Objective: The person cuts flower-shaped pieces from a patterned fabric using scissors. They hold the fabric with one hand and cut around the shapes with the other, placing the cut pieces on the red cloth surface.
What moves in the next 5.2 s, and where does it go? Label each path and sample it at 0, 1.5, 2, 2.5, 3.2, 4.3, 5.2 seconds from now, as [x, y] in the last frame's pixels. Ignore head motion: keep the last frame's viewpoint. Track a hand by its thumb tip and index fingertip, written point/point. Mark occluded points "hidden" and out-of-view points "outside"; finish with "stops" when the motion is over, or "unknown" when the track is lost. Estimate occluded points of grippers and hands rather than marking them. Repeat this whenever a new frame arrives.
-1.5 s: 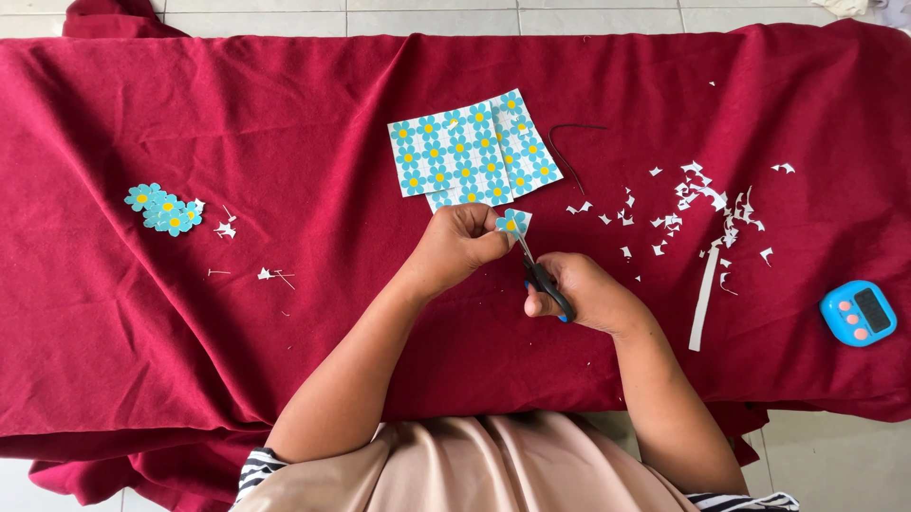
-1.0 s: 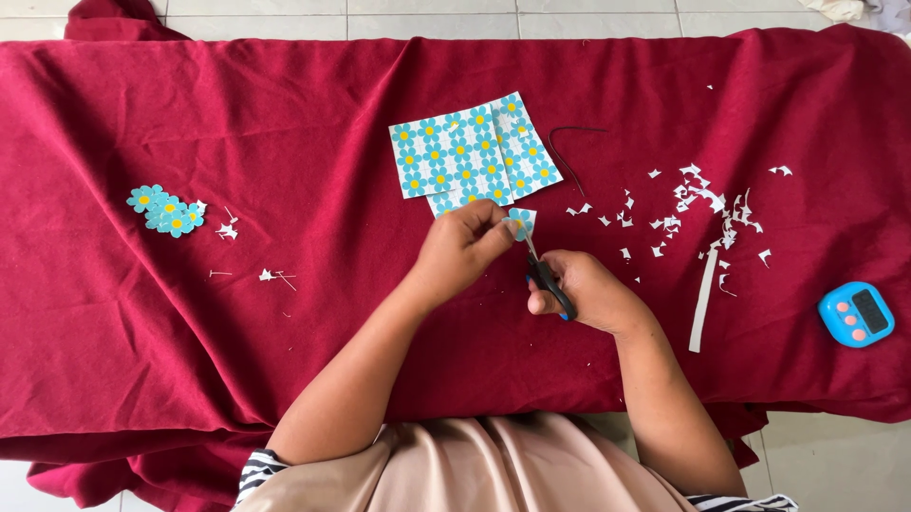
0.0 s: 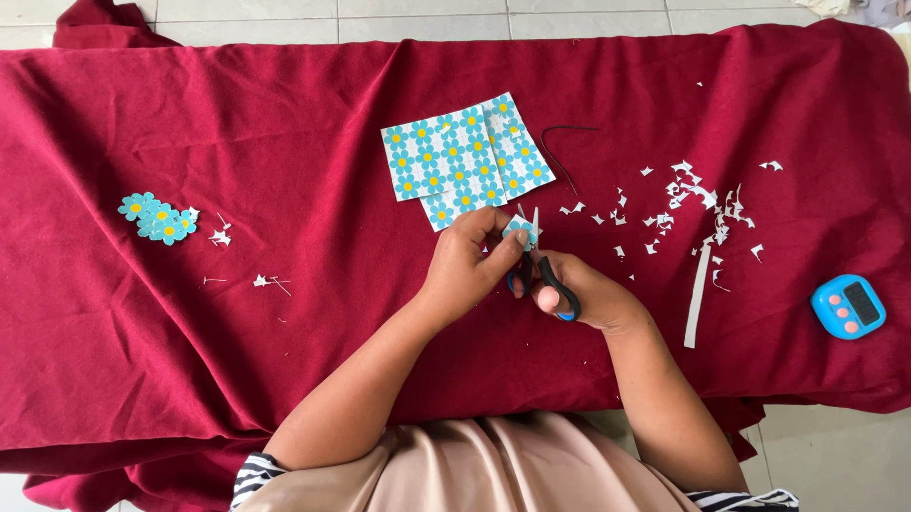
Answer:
black and blue scissors: [537, 266] [533, 265] [533, 263] [532, 263] [532, 263] [568, 231] [617, 217]
small blue flower cutout: [521, 233] [520, 236] [519, 234] [520, 234] [518, 232] [518, 236] [544, 238]
left hand: [521, 235]/[513, 238] [522, 235]/[519, 248] [516, 233]/[512, 245] [520, 233]/[513, 243] [518, 233]/[512, 241] [517, 242]/[521, 238] [539, 253]/[537, 241]
right hand: [531, 296]/[523, 278] [524, 291]/[540, 285] [515, 289]/[537, 286] [510, 286]/[534, 287] [514, 293]/[546, 286] [533, 255]/[545, 252] [558, 231]/[577, 213]

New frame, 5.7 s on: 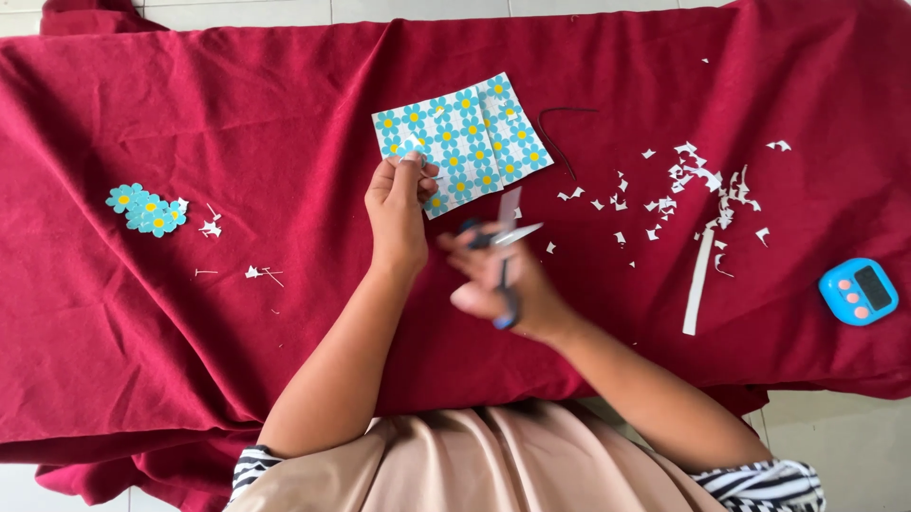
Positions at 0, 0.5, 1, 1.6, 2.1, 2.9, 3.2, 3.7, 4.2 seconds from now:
black and blue scissors: [501, 247] [698, 175] [518, 236] [508, 237] [511, 239] [513, 239] [513, 243] stops
small blue flower cutout: [413, 159] [448, 172] [488, 184] [490, 198] [490, 199] [488, 200] [489, 201] [492, 198] [496, 200]
left hand: [414, 157]/[420, 171] [454, 171]/[458, 176] [493, 190]/[491, 192] [498, 206]/[494, 217] [493, 205]/[493, 217] [495, 204]/[496, 213] [492, 210]/[492, 217] [495, 210]/[496, 213] [497, 216]/[495, 221]
right hand: [453, 302]/[465, 239] [627, 170]/[663, 168] [486, 265]/[508, 266] [474, 258]/[510, 258] [477, 258]/[511, 260] [488, 261]/[509, 264] [484, 270]/[518, 270] [488, 266]/[522, 270] [482, 274]/[520, 272]

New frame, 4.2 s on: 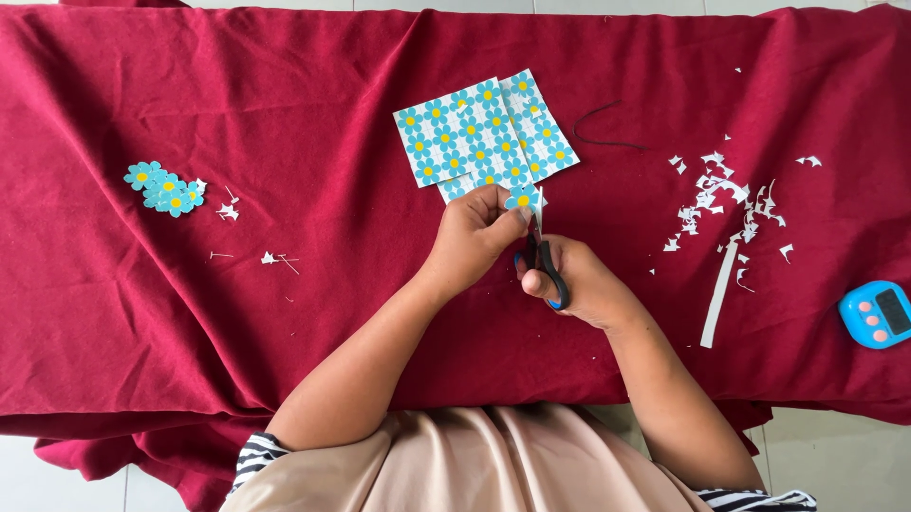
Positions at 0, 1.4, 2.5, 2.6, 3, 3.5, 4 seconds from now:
black and blue scissors: [539, 249] [542, 264] [561, 259] [557, 260] [553, 254] stops
small blue flower cutout: [524, 199] [519, 214] [548, 224] [547, 226] [546, 223] stops
left hand: [523, 216]/[521, 221] [511, 233]/[507, 234] [542, 233]/[537, 231] [541, 226]/[535, 225] [541, 220]/[539, 225] [537, 216]/[534, 222] [533, 215]/[529, 219]
right hand: [505, 274]/[542, 274] [514, 294]/[538, 281] [554, 291]/[544, 274] [550, 294]/[542, 275] [538, 284]/[547, 273] [527, 273]/[552, 270] [524, 274]/[558, 273]

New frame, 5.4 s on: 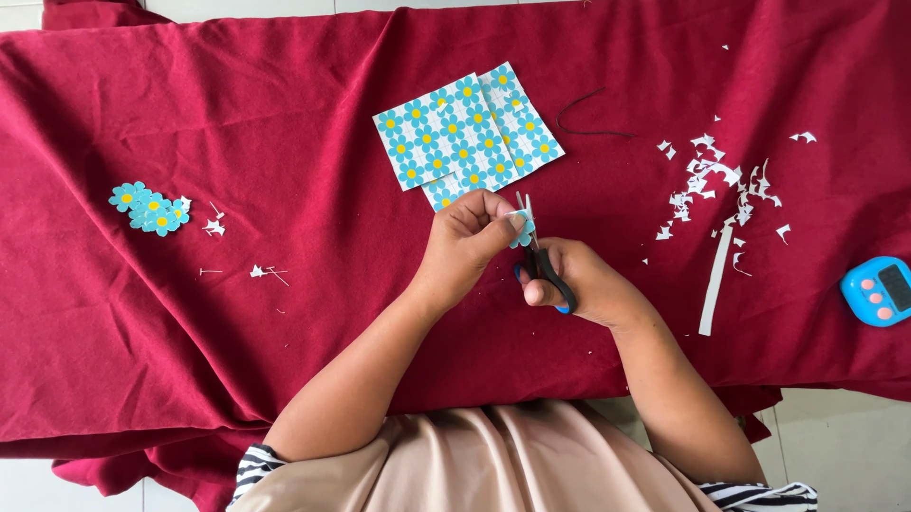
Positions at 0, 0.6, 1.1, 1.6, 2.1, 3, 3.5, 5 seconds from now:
black and blue scissors: [537, 257] [536, 261] [535, 267] [532, 261] [534, 254] [596, 213] [603, 204] [493, 236]
small blue flower cutout: [520, 229] [513, 234] [507, 240] [505, 231] [502, 210] [528, 238] [462, 167] [477, 169]
left hand: [525, 218]/[516, 221] [518, 224]/[513, 222] [508, 233]/[506, 229] [509, 226]/[510, 223] [516, 218]/[509, 223] [534, 255]/[528, 217] [462, 175]/[474, 187] [476, 177]/[473, 191]
right hand: [512, 298]/[543, 282] [516, 301]/[525, 277] [510, 309]/[526, 286] [506, 296]/[535, 281] [506, 284]/[533, 276] [540, 248]/[567, 211] [545, 234]/[562, 201] [465, 265]/[492, 252]

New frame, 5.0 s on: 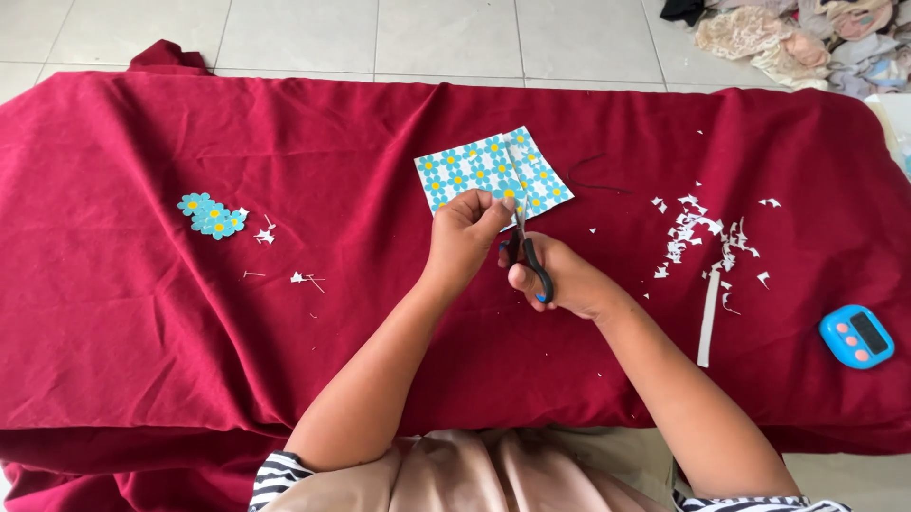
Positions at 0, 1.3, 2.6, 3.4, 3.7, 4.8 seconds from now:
black and blue scissors: [522, 246] [535, 251] [535, 252] [537, 254] [538, 252] [543, 259]
small blue flower cutout: [508, 196] [520, 213] stops
left hand: [507, 202]/[503, 214] [523, 225]/[519, 234] [533, 223]/[528, 234] [524, 221]/[520, 233] [521, 222]/[520, 229] [518, 228]/[515, 235]
right hand: [499, 266]/[518, 265] [515, 275]/[518, 267] [518, 265]/[521, 266] [519, 275]/[530, 276] [513, 274]/[534, 272] [513, 286]/[545, 281]

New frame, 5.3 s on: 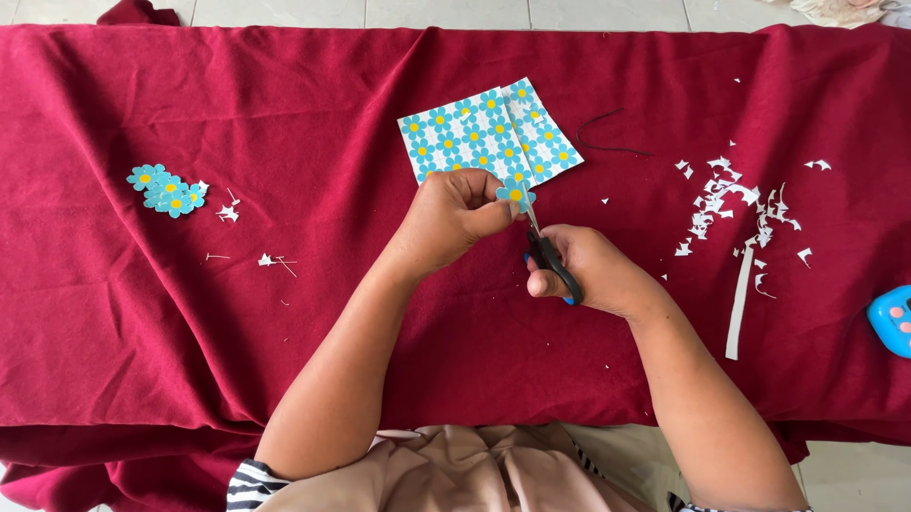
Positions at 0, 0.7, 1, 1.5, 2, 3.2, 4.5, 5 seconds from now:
small blue flower cutout: [515, 195] [513, 193] [521, 182] [523, 193] [520, 201] [521, 203] [519, 191] [504, 166]
left hand: [510, 212]/[506, 218] [508, 209]/[507, 217] [514, 198]/[512, 210] [511, 210]/[511, 220] [508, 216]/[508, 223] [503, 219]/[502, 225] [506, 210]/[503, 218] [505, 181]/[505, 191]
right hand: [513, 287]/[536, 270] [511, 280]/[541, 271] [511, 264]/[541, 265] [515, 280]/[547, 267] [525, 295]/[522, 271] [512, 303]/[537, 284] [506, 280]/[542, 276] [511, 271]/[539, 260]

